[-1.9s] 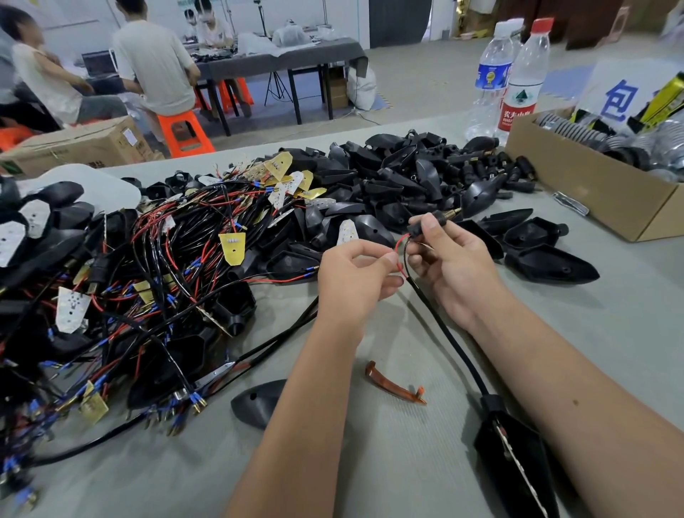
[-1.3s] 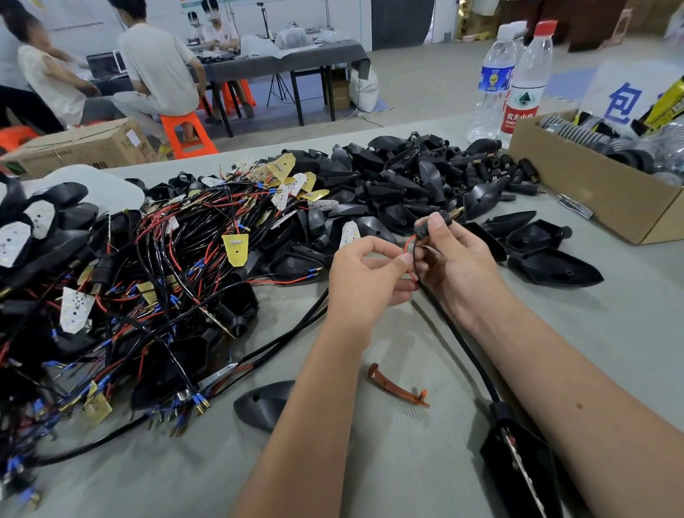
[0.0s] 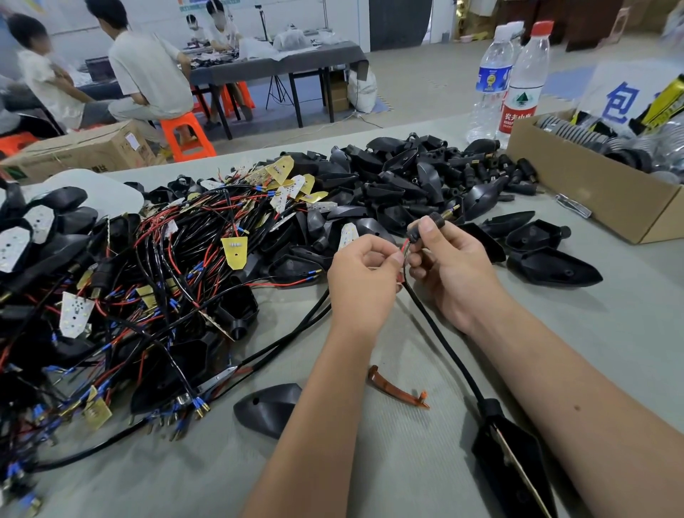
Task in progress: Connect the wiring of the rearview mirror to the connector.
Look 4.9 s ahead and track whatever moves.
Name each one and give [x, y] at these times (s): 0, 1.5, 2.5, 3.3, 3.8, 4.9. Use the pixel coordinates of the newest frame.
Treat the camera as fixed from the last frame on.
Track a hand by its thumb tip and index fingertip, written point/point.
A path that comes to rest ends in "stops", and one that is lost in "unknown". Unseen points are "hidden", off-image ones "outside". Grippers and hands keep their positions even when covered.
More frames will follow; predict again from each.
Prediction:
black mirror housing with board and cable: [513, 466] [515, 469] [556, 506] [529, 465] [503, 421] [502, 423]
black cylindrical connector stem: [424, 228] [411, 249] [407, 281] [366, 260] [351, 255] [352, 270]
left hand: [395, 257]/[400, 261] [385, 275]/[390, 272] [408, 280]/[415, 276] [361, 260]/[369, 257] [349, 253]/[347, 250] [350, 267]/[350, 269]
right hand: [418, 222]/[409, 233] [451, 220]/[434, 227] [417, 236]/[417, 228] [407, 222]/[393, 261] [371, 275]/[373, 295] [370, 283]/[380, 301]

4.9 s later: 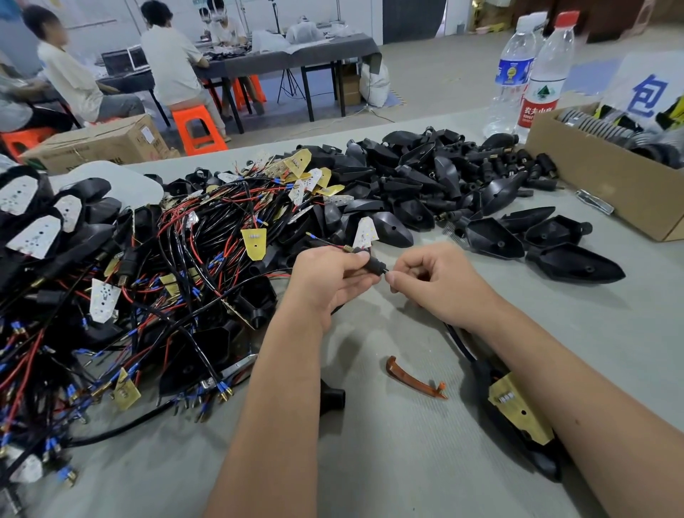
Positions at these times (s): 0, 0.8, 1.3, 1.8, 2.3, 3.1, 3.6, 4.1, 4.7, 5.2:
black mirror housing with board and cable: [519, 417] [531, 434] [530, 415] [525, 424] [474, 360] [451, 328] [380, 282] [372, 275] [371, 273] [367, 269]
black cylindrical connector stem: [370, 263] [387, 268] [396, 267] [389, 258] [406, 244] [399, 276] [417, 241] [422, 241] [420, 242] [413, 249]
left hand: [368, 260]/[368, 261] [356, 238]/[359, 243] [359, 226]/[369, 233] [363, 226]/[366, 231] [328, 218]/[338, 225] [343, 217]/[348, 225] [401, 285]/[406, 268] [394, 273]/[395, 269] [399, 276]/[397, 272] [390, 281]/[390, 262]
right hand: [387, 276]/[398, 293] [384, 278]/[388, 277] [389, 268]/[380, 281] [382, 261]/[383, 276] [395, 253]/[386, 258] [393, 271]/[390, 281] [429, 234]/[423, 224] [432, 231]/[423, 226] [433, 233]/[422, 226] [421, 242]/[414, 236]

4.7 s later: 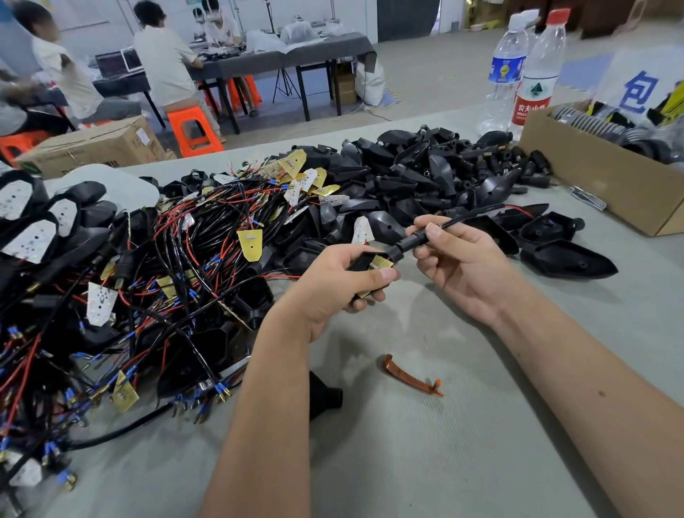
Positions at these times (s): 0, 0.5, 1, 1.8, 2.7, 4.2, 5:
black mirror housing with board and cable: [367, 272] [363, 268] [369, 267] [363, 276] [354, 262] [361, 258] [360, 257]
black cylindrical connector stem: [415, 240] [408, 248] [413, 244] [402, 255] [400, 253] [404, 246] [408, 244]
left hand: [394, 274]/[393, 270] [385, 280]/[385, 260] [372, 249]/[384, 258] [370, 253]/[373, 268] [384, 258]/[377, 264] [383, 268]/[386, 254] [384, 266]/[381, 250]
right hand: [427, 231]/[416, 224] [416, 240]/[409, 235] [424, 229]/[422, 235] [413, 246]/[412, 246] [415, 243]/[406, 240] [414, 248]/[417, 232] [423, 223]/[418, 241]

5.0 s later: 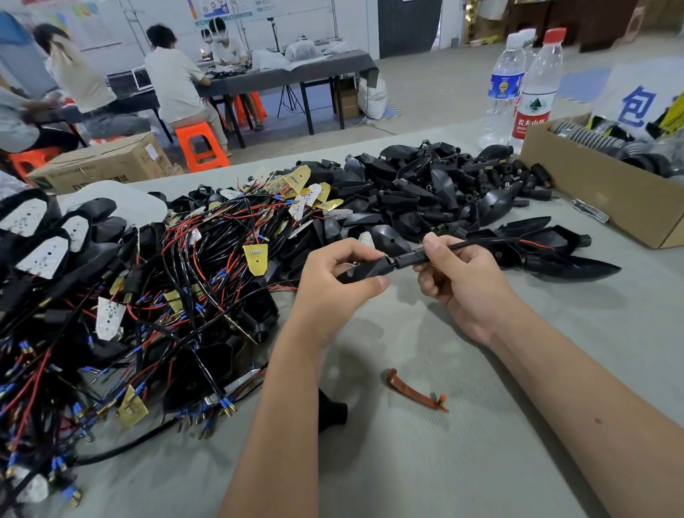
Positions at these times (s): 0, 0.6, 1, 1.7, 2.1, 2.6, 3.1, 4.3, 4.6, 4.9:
black mirror housing with board and cable: [363, 271] [365, 277] [364, 277] [376, 279] [383, 258] [379, 257] [376, 258] [319, 247] [277, 244] [166, 193]
black cylindrical connector stem: [411, 258] [402, 263] [400, 268] [424, 251] [431, 248] [431, 248] [422, 245] [358, 241] [318, 253] [195, 202]
left hand: [388, 281]/[384, 264] [385, 289]/[388, 273] [383, 288]/[390, 269] [362, 228]/[383, 269] [365, 257]/[366, 267] [371, 257]/[337, 259] [370, 260]/[353, 262] [302, 244]/[300, 242] [249, 234]/[253, 243] [100, 209]/[175, 225]
right hand: [425, 238]/[421, 255] [415, 251]/[425, 261] [410, 259]/[417, 268] [412, 244]/[415, 255] [434, 232]/[420, 244] [449, 226]/[424, 241] [447, 227]/[432, 233] [446, 222]/[448, 266] [353, 267]/[353, 237] [215, 216]/[230, 245]

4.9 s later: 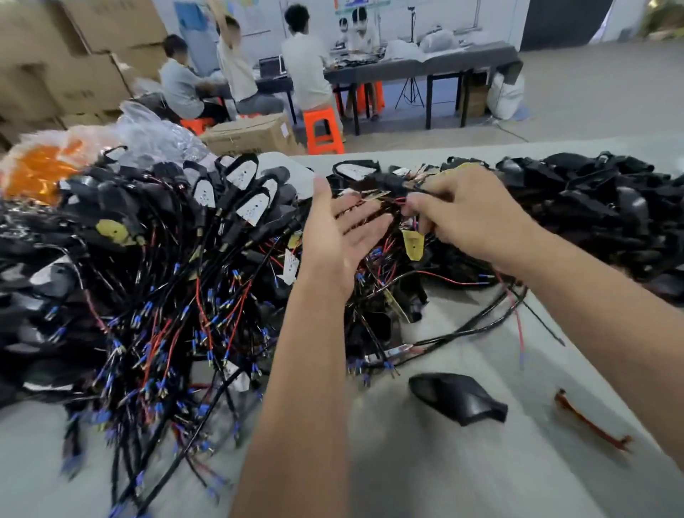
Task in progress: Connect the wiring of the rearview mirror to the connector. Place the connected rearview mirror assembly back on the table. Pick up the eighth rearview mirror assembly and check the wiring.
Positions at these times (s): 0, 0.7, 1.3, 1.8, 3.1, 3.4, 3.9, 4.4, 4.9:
black mirror housing with board and cable: [358, 172] hidden hidden [298, 206] stops
yellow LED board with cable: [413, 245] [413, 245] [413, 245] [414, 243] [629, 243] [560, 279] [477, 259] [459, 273] [442, 247]
empty black mirror housing: hidden hidden hidden [454, 237] [675, 300] stops
left hand: [320, 178]/[361, 200] [217, 224]/[224, 214] [292, 199]/[302, 214] [400, 251]/[401, 240] [616, 245]/[641, 235] [532, 283]/[557, 279] [457, 263]/[470, 260] [455, 255]/[452, 240] [427, 237]/[422, 231]
right hand: [410, 199]/[417, 228] [224, 262]/[232, 215] [287, 262]/[281, 255] [444, 256]/[453, 227] outside/[623, 269] outside [638, 311]/[614, 269] [610, 299]/[603, 296] [623, 297]/[620, 297]

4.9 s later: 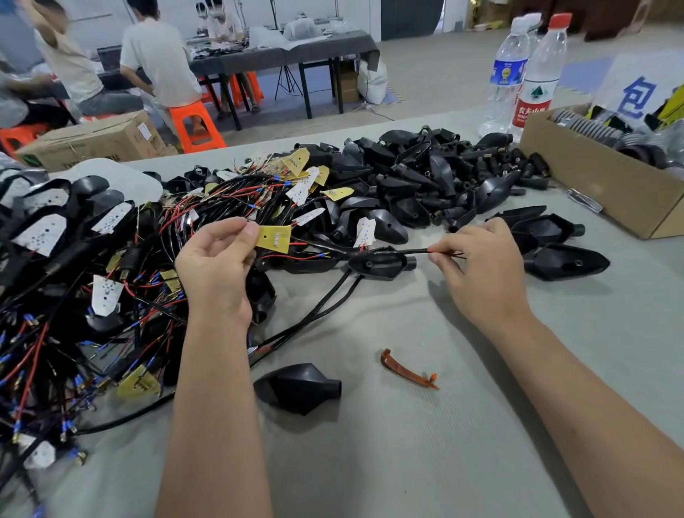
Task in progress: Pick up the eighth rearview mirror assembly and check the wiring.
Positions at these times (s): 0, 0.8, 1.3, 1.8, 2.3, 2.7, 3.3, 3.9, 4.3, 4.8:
yellow LED board with cable: [274, 238] [286, 231] [298, 194] [286, 204] [274, 198] [303, 144] [552, 231] [563, 241] [536, 333] [535, 328]
empty black mirror housing: [379, 264] [379, 264] [379, 264] [379, 264] [379, 264] [379, 264] [356, 265] [378, 267] [374, 258] [400, 256]
left hand: [256, 231]/[247, 225] [269, 223]/[262, 218] [254, 204]/[290, 199] [359, 243]/[354, 230] [354, 228]/[346, 215] [364, 225]/[356, 205] [345, 244]/[345, 241] [390, 244]/[387, 256] [374, 224]/[380, 256] [394, 263]/[401, 233]
right hand: [434, 252]/[433, 253] [369, 273]/[387, 292] [374, 261]/[381, 280] [378, 256]/[384, 275] [384, 261]/[389, 281] [416, 229]/[417, 257] [426, 239]/[438, 227] [410, 247]/[418, 235] [392, 257]/[396, 254] [393, 261]/[393, 258]

